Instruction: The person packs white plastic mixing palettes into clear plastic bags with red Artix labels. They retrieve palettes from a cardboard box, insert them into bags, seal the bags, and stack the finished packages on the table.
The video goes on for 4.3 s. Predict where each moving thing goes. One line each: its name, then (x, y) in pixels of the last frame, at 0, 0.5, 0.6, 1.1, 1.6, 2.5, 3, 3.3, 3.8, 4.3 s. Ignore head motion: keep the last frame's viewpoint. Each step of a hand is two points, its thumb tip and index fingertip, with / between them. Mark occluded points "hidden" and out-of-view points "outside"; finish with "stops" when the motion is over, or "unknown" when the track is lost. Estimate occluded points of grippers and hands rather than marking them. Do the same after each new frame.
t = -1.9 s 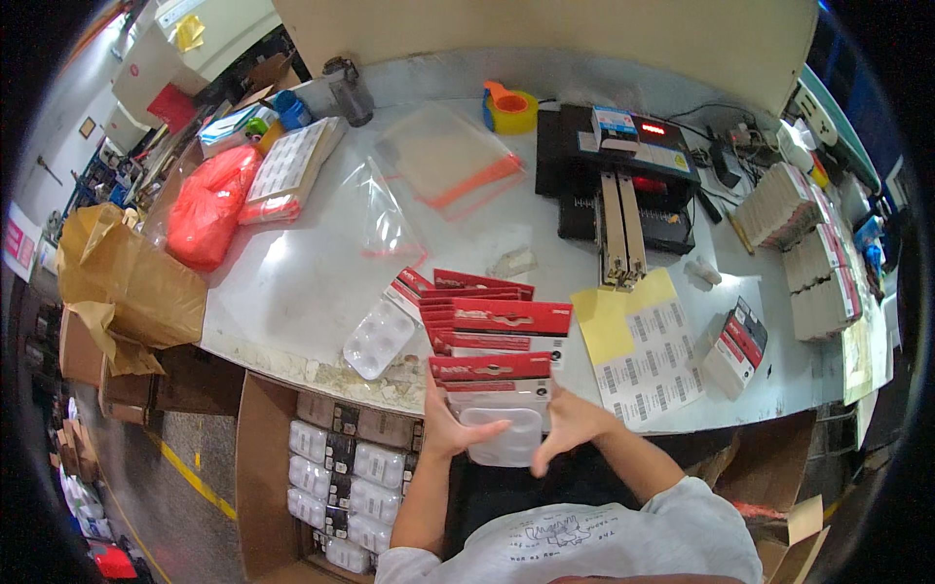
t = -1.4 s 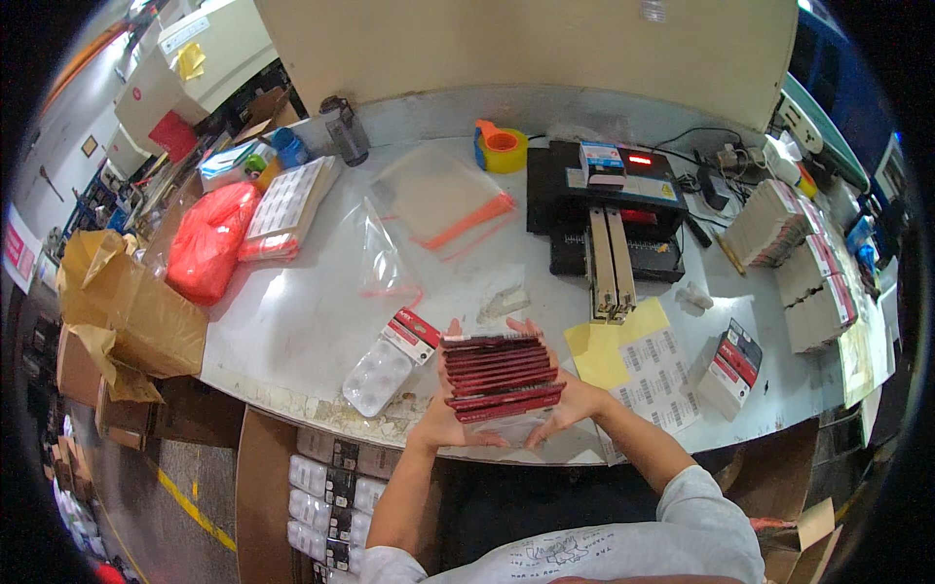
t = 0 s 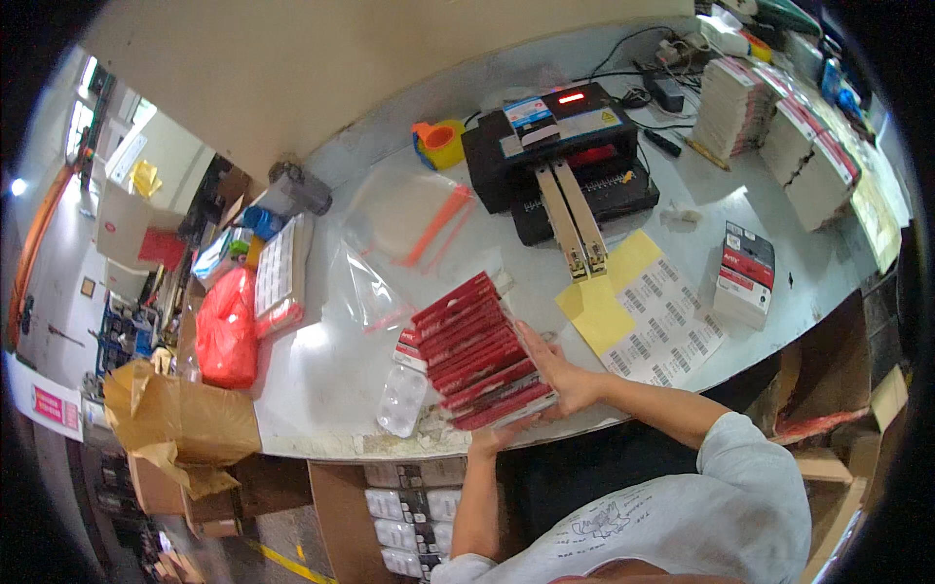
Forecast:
stack of white palettes with red header cards: (479, 359) (461, 449) (458, 449) (461, 454) (460, 460) (462, 490) (446, 473) (403, 442) (365, 412) (365, 406)
clear plastic bag: (371, 289) (371, 289) (371, 289) (371, 289) (371, 289) (371, 289) (371, 289) (371, 289) (402, 279) (414, 281)
left hand: (524, 416)/(508, 374) (521, 461)/(503, 430) (524, 464)/(505, 434) (510, 479)/(496, 450) (504, 491)/(494, 463) unknown
right hand: (534, 426)/(515, 324) (505, 515)/(494, 450) (505, 518)/(503, 490) (514, 523)/(509, 496) (511, 528)/(510, 462) (505, 530)/(508, 456) (499, 464)/(485, 413) (426, 391)/(411, 356) (443, 326)/(435, 302) (435, 330)/(438, 309)

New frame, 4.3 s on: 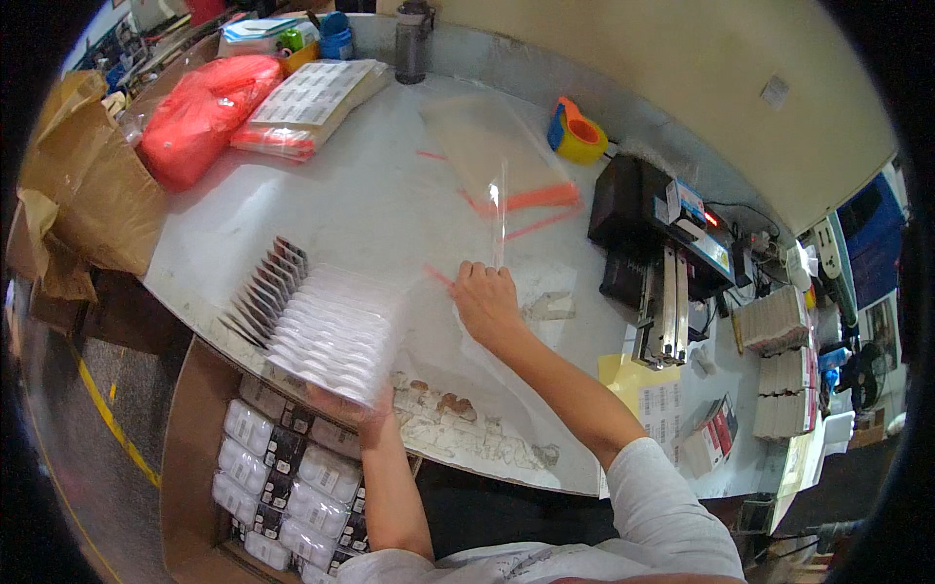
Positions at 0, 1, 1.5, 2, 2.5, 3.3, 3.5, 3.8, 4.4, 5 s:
stack of white palettes with red header cards: (318, 324) (327, 319) (297, 350) (282, 499) (288, 511) (542, 519) stops
clear plastic bag: (479, 234) (481, 270) (488, 366) (472, 392) (484, 403) (534, 425) (538, 421) (535, 414) (530, 417) (533, 408)
left hand: (308, 382)/(309, 338) (375, 359)/(329, 348) (322, 378)/(280, 361) (308, 545)/(272, 508) (342, 571)/(297, 512) outside/(490, 499) outside/(479, 497) outside/(465, 496) (521, 583)/(459, 489) (523, 582)/(473, 487)
right hand: (449, 293)/(469, 276) (534, 288)/(528, 276) (557, 368)/(546, 348) (530, 394)/(527, 389) (535, 402)/(532, 393) (557, 446)/(552, 440) (571, 433)/(565, 430) (560, 422)/(557, 421) (549, 461)/(547, 455) (562, 467)/(566, 461)

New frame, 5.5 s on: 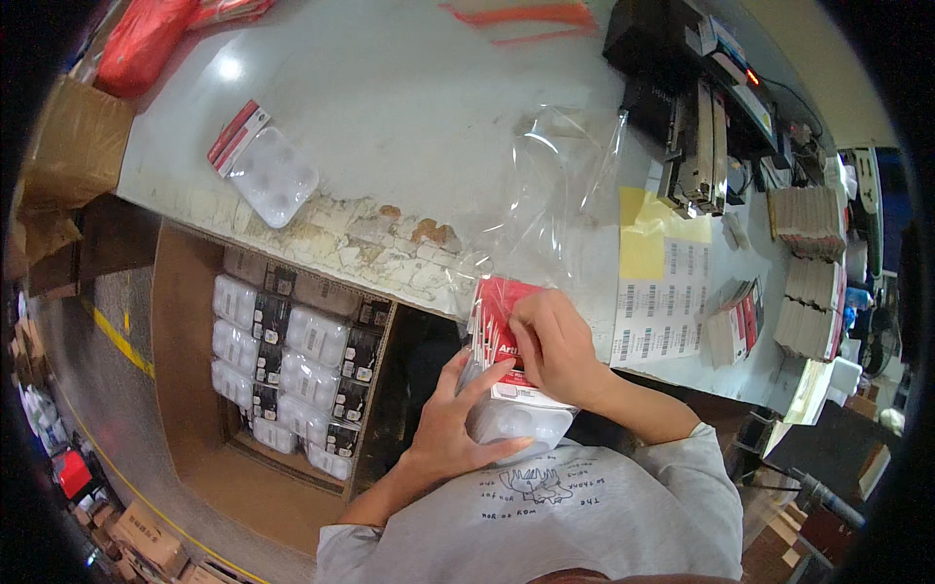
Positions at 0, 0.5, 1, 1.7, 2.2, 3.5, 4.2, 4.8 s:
stack of white palettes with red header cards: (519, 372) (520, 361) (504, 375) (491, 377) (506, 393) (672, 221) (452, 354) (609, 283)
clear plastic bag: (548, 219) (540, 269) (508, 254) (470, 298) (505, 312) (732, 136) (477, 300) (647, 210)
left hand: (522, 445)/(506, 362) (505, 436)/(479, 361) (485, 415)/(422, 345) (476, 389)/(411, 331) (482, 474)/(434, 408) (627, 356)/(546, 233) (436, 399)/(410, 373) (565, 384)/(497, 299)
right hand: (514, 331)/(523, 323) (520, 400)/(500, 390) (547, 420)/(540, 416) (538, 404)/(536, 362) (514, 435)/(501, 379) (624, 307)/(608, 238) (492, 365)/(468, 344) (638, 345)/(613, 271)

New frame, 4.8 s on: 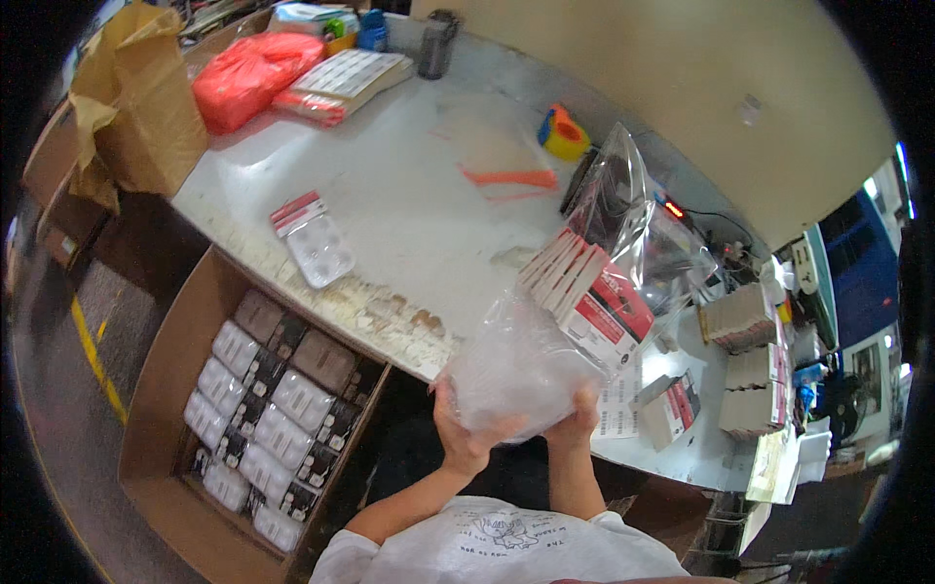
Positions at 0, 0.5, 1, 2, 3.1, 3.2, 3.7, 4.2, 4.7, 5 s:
stack of white palettes with red header cards: (544, 343) (522, 326) (498, 322) (505, 321) (505, 321) (518, 346) (517, 474) (490, 475) (477, 472) (476, 458)
clear plastic bag: (570, 299) (532, 298) (486, 329) (490, 348) (496, 353) (507, 378) (498, 477) (474, 478) (468, 474) (467, 459)
left hand: (515, 417)/(468, 363) (505, 392)/(467, 356) (469, 360)/(462, 345) (438, 426)/(429, 427) (446, 431)/(463, 427) (438, 431)/(442, 422) (411, 481)/(407, 477) (390, 448)/(391, 460) (428, 431)/(422, 433) (425, 446)/(424, 422)
right hand: (569, 392)/(551, 350) (529, 352)/(514, 339) (479, 373)/(489, 348) (450, 443)/(464, 416) (546, 428)/(537, 421) (563, 447)/(568, 431) (593, 463)/(583, 468) (565, 459)/(557, 465) (522, 447)/(520, 454) (522, 447)/(528, 427)

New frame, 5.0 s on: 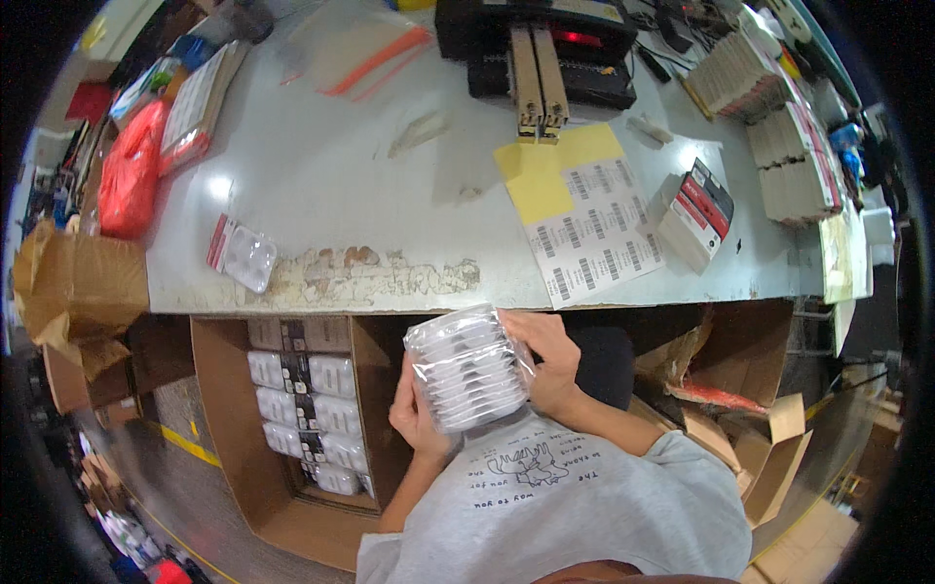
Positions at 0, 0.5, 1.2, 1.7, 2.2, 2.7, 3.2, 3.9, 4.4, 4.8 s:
stack of white palettes with red header cards: (467, 372) (380, 231) (356, 210) (356, 210) (356, 210) (356, 210) (356, 210) (346, 206) (385, 198) (290, 340)
clear plastic bag: (467, 372) (390, 234) (361, 212) (361, 212) (361, 212) (361, 212) (361, 212) (350, 206) (388, 197) (293, 337)
yellow sheet of barcode labels: (577, 213) (577, 213) (551, 296) (547, 290) (547, 248) (557, 252) (533, 250) (506, 261) stops
white barcode sticker: hidden hidden (565, 276) (558, 275) (550, 215) (565, 227) (436, 163) (373, 200) (392, 191) (297, 362)
left hand: (417, 379)/(410, 353) (404, 191)/(389, 170) (524, 297)/(522, 294) (525, 287)/(531, 285) (501, 230)/(496, 229) (512, 237)/(515, 232) (524, 254)/(498, 210) (410, 233)/(342, 213) (339, 262)/(330, 257) (324, 392)/(277, 376)
right hand: (513, 338)/(504, 317) (438, 326)/(416, 296) (571, 291)/(569, 275) (551, 275)/(544, 255) (607, 216)/(602, 190) (574, 224)/(571, 216) (448, 137)/(447, 130) (372, 173)/(377, 167) (402, 142)/(411, 130) (401, 387)/(349, 367)

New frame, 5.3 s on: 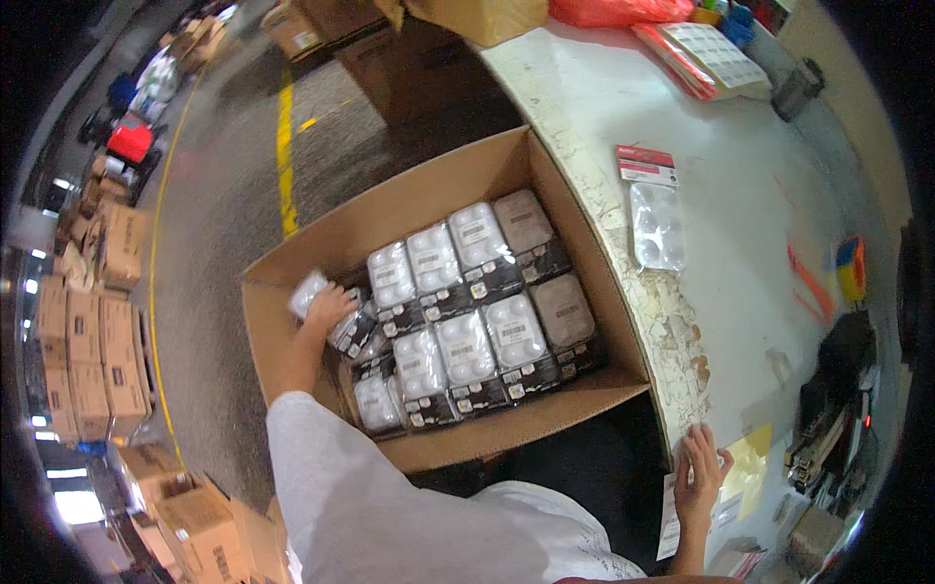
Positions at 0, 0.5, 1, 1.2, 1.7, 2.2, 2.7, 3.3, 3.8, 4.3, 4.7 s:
stack of white palettes with red header cards: (336, 314) (360, 318) hidden hidden hidden hidden hidden hidden hidden hidden hidden
clear plastic bag: (336, 314) (360, 318) hidden hidden hidden hidden hidden hidden hidden hidden hidden
yellow sheet of barcode labels: (723, 489) (722, 485) (719, 485) (720, 485) (775, 498) hidden hidden outside stops
left hand: (345, 310)/(348, 308) (360, 318)/(374, 320) (364, 291)/(371, 275) (480, 267)/(487, 249) (714, 460)/(748, 440) (692, 527)/(701, 515) (655, 583)/(669, 582) (648, 578)/(648, 581) (644, 564)/(644, 568) (640, 567)/(639, 570) (632, 563)/(633, 565)
right hand: (689, 457)/(692, 437) (693, 473)/(694, 459) (681, 521)/(712, 507) (667, 517)/(704, 506) (724, 512)/(740, 511) (419, 580)/(411, 581) (350, 570)/outside (360, 534)/(369, 543) (356, 569)/(361, 580) stops

